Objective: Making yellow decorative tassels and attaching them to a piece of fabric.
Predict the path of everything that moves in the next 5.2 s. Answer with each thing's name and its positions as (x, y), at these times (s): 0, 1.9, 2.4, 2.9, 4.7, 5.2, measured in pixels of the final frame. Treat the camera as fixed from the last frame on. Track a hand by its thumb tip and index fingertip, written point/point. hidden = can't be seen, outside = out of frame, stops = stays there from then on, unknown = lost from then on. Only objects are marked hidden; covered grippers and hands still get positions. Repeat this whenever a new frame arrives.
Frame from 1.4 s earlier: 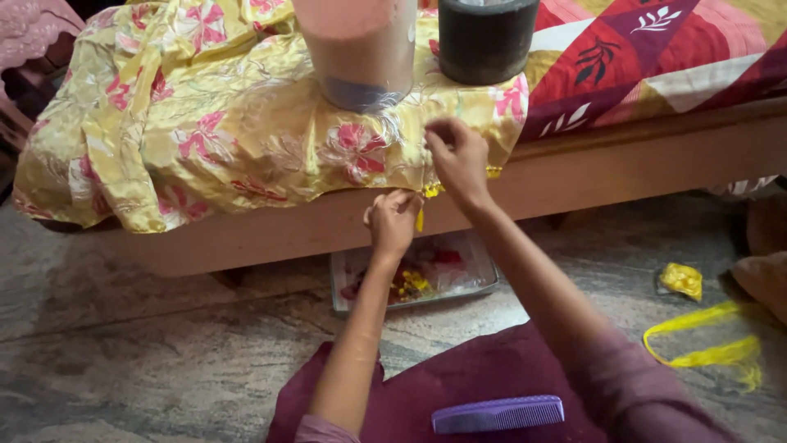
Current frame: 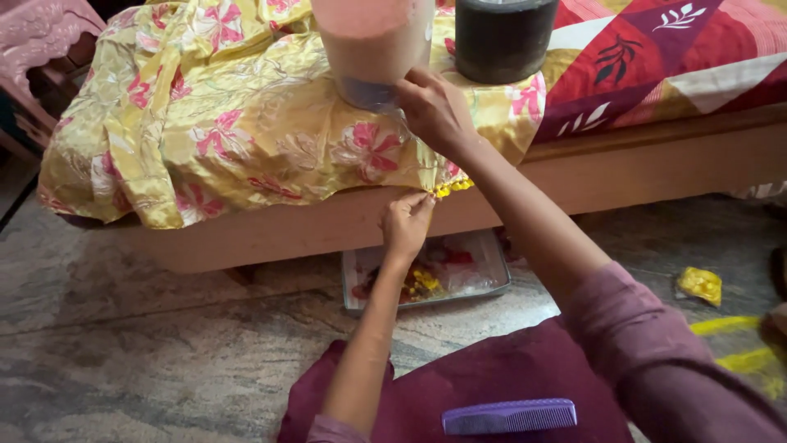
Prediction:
left hand: (432, 196)/(429, 193) (414, 188)/(411, 185) (413, 186)/(413, 185) (417, 186)/(415, 185) stops

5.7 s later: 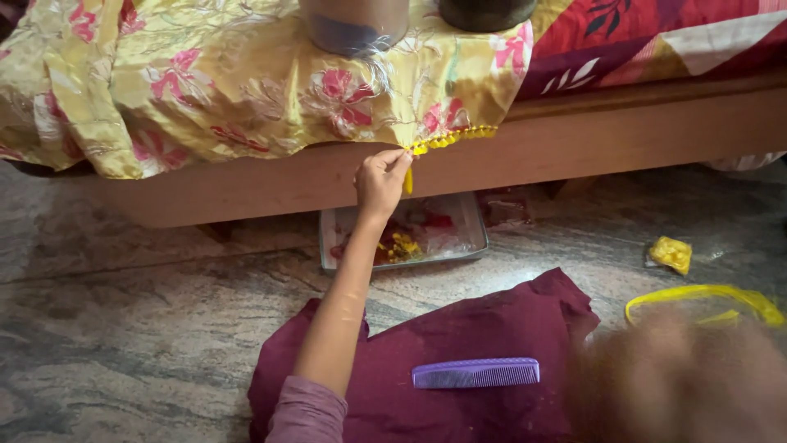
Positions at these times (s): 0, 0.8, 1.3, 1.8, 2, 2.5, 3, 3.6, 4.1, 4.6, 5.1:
yellow thread tassel: (408, 180) (405, 193) (404, 196) (400, 195) (397, 194) (400, 169) (406, 167) (401, 170) (405, 168) (405, 166) (405, 192)
left hand: (407, 152)/(404, 150) (406, 171)/(414, 170) (412, 172)/(419, 171) (409, 176)/(413, 175) (406, 177)/(407, 174) (401, 173)/(397, 169) (407, 178)/(408, 178) (404, 170)/(400, 171) stops
right hand: outside/(644, 426) (418, 167)/(417, 162) (423, 164)/(418, 167) (370, 154)/(364, 149) (378, 156)/(391, 150) (414, 174)/(406, 165) (438, 189)/(415, 175) (404, 159)/(399, 157) (424, 178)/(419, 169) (373, 148)/(388, 141) (415, 163)/(409, 157)

